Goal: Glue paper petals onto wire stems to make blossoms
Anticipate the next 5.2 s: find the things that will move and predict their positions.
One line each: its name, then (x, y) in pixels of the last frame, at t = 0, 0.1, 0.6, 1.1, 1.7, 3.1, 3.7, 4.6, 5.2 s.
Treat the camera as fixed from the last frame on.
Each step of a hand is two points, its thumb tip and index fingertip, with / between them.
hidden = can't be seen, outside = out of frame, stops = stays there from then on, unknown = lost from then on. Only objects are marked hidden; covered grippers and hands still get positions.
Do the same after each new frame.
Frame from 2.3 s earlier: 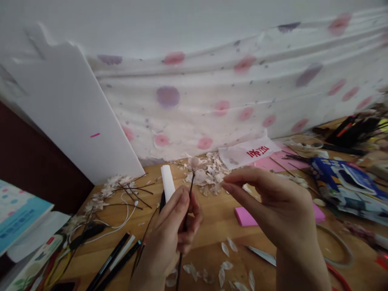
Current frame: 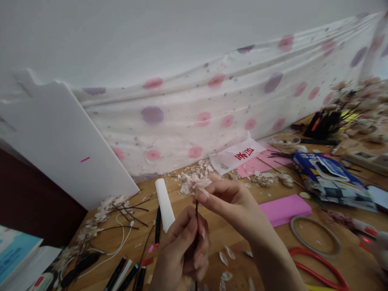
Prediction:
paper blossom on dark wire stem: (196, 212) (197, 212) (196, 213) (197, 213) (194, 212) (175, 208) (165, 202) (177, 193) (147, 214)
left hand: (194, 217)/(201, 237) (193, 218)/(201, 238) (194, 219)/(202, 240) (194, 221)/(201, 241) (192, 218)/(197, 239) (175, 213)/(173, 230) (166, 208)/(175, 215) (175, 199)/(184, 204) (175, 212)/(166, 205)
right hand: (192, 196)/(198, 209) (192, 195)/(197, 209) (194, 205)/(201, 209) (196, 196)/(204, 216) (192, 196)/(204, 219) (217, 189)/(221, 195) (237, 163)/(237, 172) (209, 166)/(219, 190) (192, 191)/(180, 199)

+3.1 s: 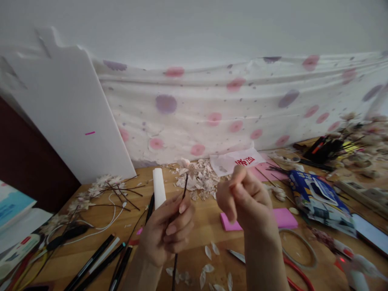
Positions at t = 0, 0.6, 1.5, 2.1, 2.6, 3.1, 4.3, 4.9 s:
paper blossom on dark wire stem: (184, 194) (174, 187) (184, 182) (155, 195) (152, 195) (166, 209) (161, 196) (185, 194)
left hand: (182, 199)/(181, 213) (175, 192)/(181, 201) (181, 187)/(188, 193) (184, 197)/(174, 190) (182, 202)/(174, 200) (183, 224)/(194, 219) (171, 192)/(175, 211) (189, 197)/(193, 218)
right hand: (231, 183)/(232, 190) (245, 166)/(242, 174) (221, 163)/(223, 187) (205, 182)/(193, 186) (198, 194)/(184, 185) (183, 239)/(180, 188) (191, 185)/(192, 194) (190, 185)/(184, 200)

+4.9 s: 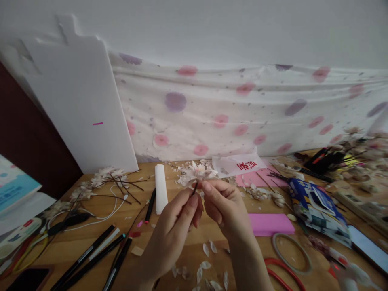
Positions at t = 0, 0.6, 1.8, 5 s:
paper blossom on dark wire stem: (195, 190) (191, 192) (196, 196) (185, 203)
left hand: (199, 193)/(201, 213) (191, 194)/(202, 214) (193, 196)/(202, 212) (191, 197)/(190, 196)
right hand: (202, 181)/(193, 195) (198, 181)/(197, 189) (204, 179)/(197, 194) outside

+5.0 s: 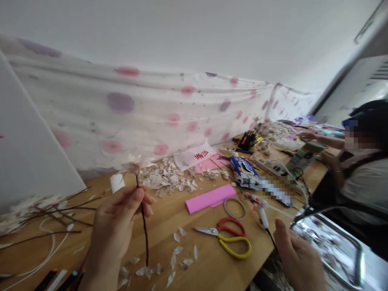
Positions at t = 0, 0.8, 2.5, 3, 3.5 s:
paper blossom on dark wire stem: (140, 196) (163, 202) (182, 216) (184, 214) (185, 215)
white floral hot glue gun: (259, 208) (287, 218) hidden (239, 240) (241, 238)
left hand: (144, 189)/(146, 189) (168, 198)/(169, 200) (187, 221)/(188, 227) stops
right hand: (269, 221)/(274, 245) (265, 216)/(253, 206) unknown

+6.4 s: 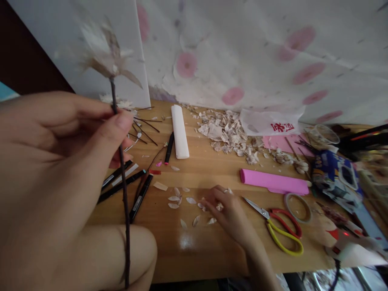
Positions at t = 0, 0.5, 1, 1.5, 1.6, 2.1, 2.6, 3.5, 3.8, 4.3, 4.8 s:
paper blossom on dark wire stem: hidden hidden (295, 135) (333, 155) (336, 156) (323, 158) (330, 162) (335, 154) (337, 151) (346, 152) (364, 154)
small pale paper petal: (202, 202) (333, 161) (353, 146) (378, 129) (377, 128) (375, 129) (375, 132) (378, 132) (360, 119) (364, 124) (385, 124)
right hand: (205, 198)/(208, 205) (358, 146)/(342, 151) unknown

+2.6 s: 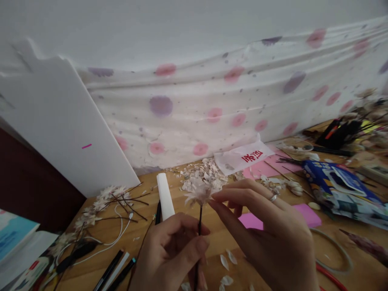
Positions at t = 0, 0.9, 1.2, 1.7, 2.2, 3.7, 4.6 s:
paper blossom on dark wire stem: (200, 225) (196, 219) (195, 218) (198, 218) (198, 220) (198, 224) (195, 225)
small pale paper petal: (207, 199) (207, 199) (202, 191) (202, 196) (203, 197) (201, 202) (200, 204)
right hand: (217, 197)/(213, 202) (214, 199)/(214, 200) (243, 212)/(229, 211) (227, 219)/(197, 201) (231, 218)/(204, 202) (227, 222)/(198, 214) (228, 236)/(198, 218)

